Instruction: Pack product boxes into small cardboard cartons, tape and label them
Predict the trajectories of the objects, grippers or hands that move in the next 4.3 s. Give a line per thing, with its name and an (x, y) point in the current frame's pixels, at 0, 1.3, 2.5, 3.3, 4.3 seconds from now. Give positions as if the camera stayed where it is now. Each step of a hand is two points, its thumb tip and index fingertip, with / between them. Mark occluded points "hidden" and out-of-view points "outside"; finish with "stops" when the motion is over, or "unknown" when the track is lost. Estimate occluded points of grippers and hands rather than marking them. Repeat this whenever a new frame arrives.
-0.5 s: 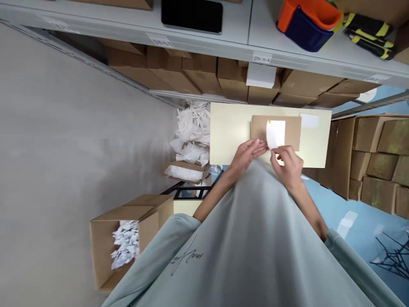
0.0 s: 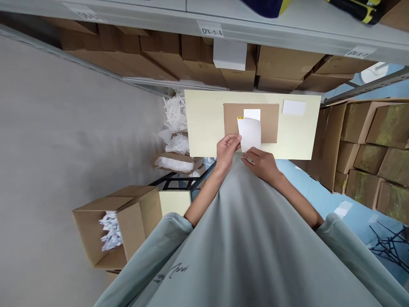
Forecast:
white shipping label: (250, 134) (253, 120) stops
left hand: (244, 136)/(239, 139) (248, 122)/(243, 123) (246, 124)/(243, 125) (247, 123)/(244, 125) (248, 128)/(249, 113)
right hand: (245, 155)/(243, 157) (256, 120)/(261, 123) (257, 122)/(261, 124) (255, 120)/(258, 124) (252, 125)/(253, 112)

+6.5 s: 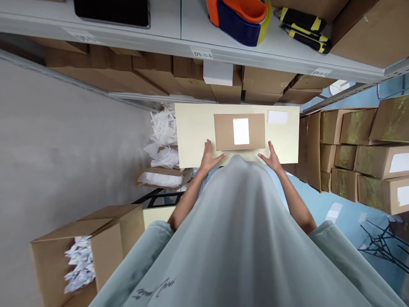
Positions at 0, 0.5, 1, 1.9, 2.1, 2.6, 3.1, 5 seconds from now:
white shipping label: (241, 131) hidden hidden hidden outside outside outside outside
small taped cardboard carton: (240, 132) (243, 145) (240, 156) outside outside outside outside outside
left hand: (227, 149)/(211, 135) (221, 144)/(221, 141) (226, 152)/(221, 147) outside outside outside outside outside
right hand: (258, 151)/(268, 138) (264, 148)/(262, 147) (260, 162)/(264, 159) outside outside outside outside outside

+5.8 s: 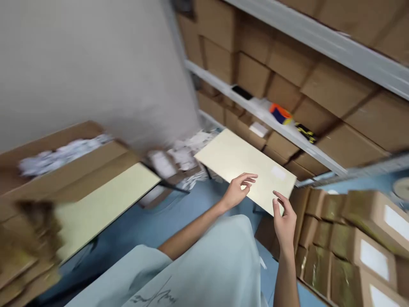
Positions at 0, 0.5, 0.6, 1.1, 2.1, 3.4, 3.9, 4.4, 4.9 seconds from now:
left hand: (250, 187)/(259, 179) (84, 210)/(80, 197) (45, 225)/(40, 215) outside outside (136, 305)/outside outside outside outside
right hand: (276, 200)/(273, 194) (96, 198)/(108, 194) (58, 211)/(74, 207) outside unknown

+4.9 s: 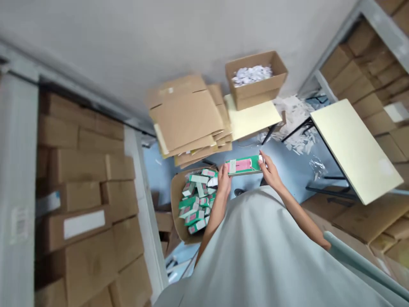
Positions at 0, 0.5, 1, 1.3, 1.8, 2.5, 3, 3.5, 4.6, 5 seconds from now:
green and pink product box: (244, 165) (327, 144) (363, 133) (375, 114) (375, 102) (374, 99) (369, 96) (372, 96) (370, 92) (368, 90)
left hand: (226, 161)/(229, 163) (312, 135)/(310, 135) (342, 124)/(339, 128) (360, 119)/(352, 114) (363, 105)/(357, 109) (361, 97)/(353, 106) (356, 98)/(351, 102) (352, 96)/(351, 101) (360, 92)/(353, 97) (354, 92)/(348, 97)
right hand: (259, 160)/(255, 151) (355, 146)/(345, 138) (386, 135)/(384, 133) (399, 111)/(393, 114) (402, 93)/(388, 102) (395, 89)/(388, 98) (394, 83)/(387, 93) (403, 84)/(394, 94) (393, 82)/(386, 90) (397, 80)/(387, 88)

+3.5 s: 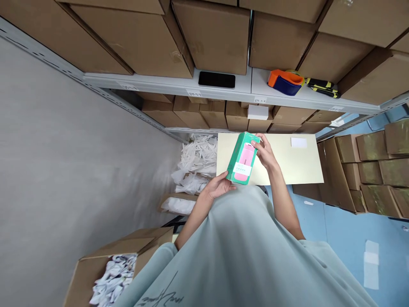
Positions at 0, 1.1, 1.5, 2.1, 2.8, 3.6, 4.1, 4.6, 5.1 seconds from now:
green and pink product box: (243, 159) (237, 154) (233, 152) (232, 153) (236, 155) (228, 159) (220, 173) (233, 153) (234, 156)
left hand: (230, 172)/(235, 171) (231, 168)/(230, 158) (227, 169)/(227, 159) (229, 168)/(228, 158) (231, 171)/(229, 159) (224, 166)/(228, 162) (218, 155)/(221, 157) (216, 167)/(215, 165) (218, 161)/(217, 157)
right hand: (251, 141)/(255, 138) (240, 138)/(244, 135) (241, 136)/(242, 133) (239, 140)/(241, 136) (239, 143)/(242, 138) (229, 163)/(230, 155) (221, 195)/(220, 195) (242, 146)/(250, 145) (248, 152)/(253, 158)

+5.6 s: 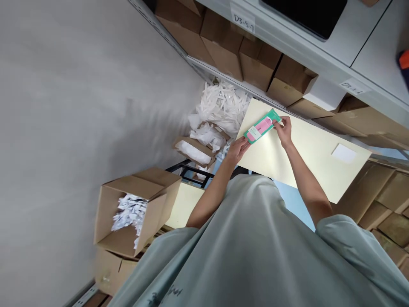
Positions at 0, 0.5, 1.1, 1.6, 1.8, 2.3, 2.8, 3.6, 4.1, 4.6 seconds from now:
green and pink product box: (262, 127) (256, 121) stops
foldable untaped cardboard carton: hidden (132, 277) (132, 277) (132, 277) (133, 278) (139, 271) (105, 225) (304, 157) (310, 172) (317, 196)
right hand: (272, 120)/(279, 120) (265, 113)/(266, 107) (205, 172)/(203, 158) (159, 291)/(163, 277) (153, 301)/(161, 286) outside (164, 288)/(176, 253) (349, 192)/(352, 185) (345, 209)/(345, 201) (352, 244)/(353, 226)

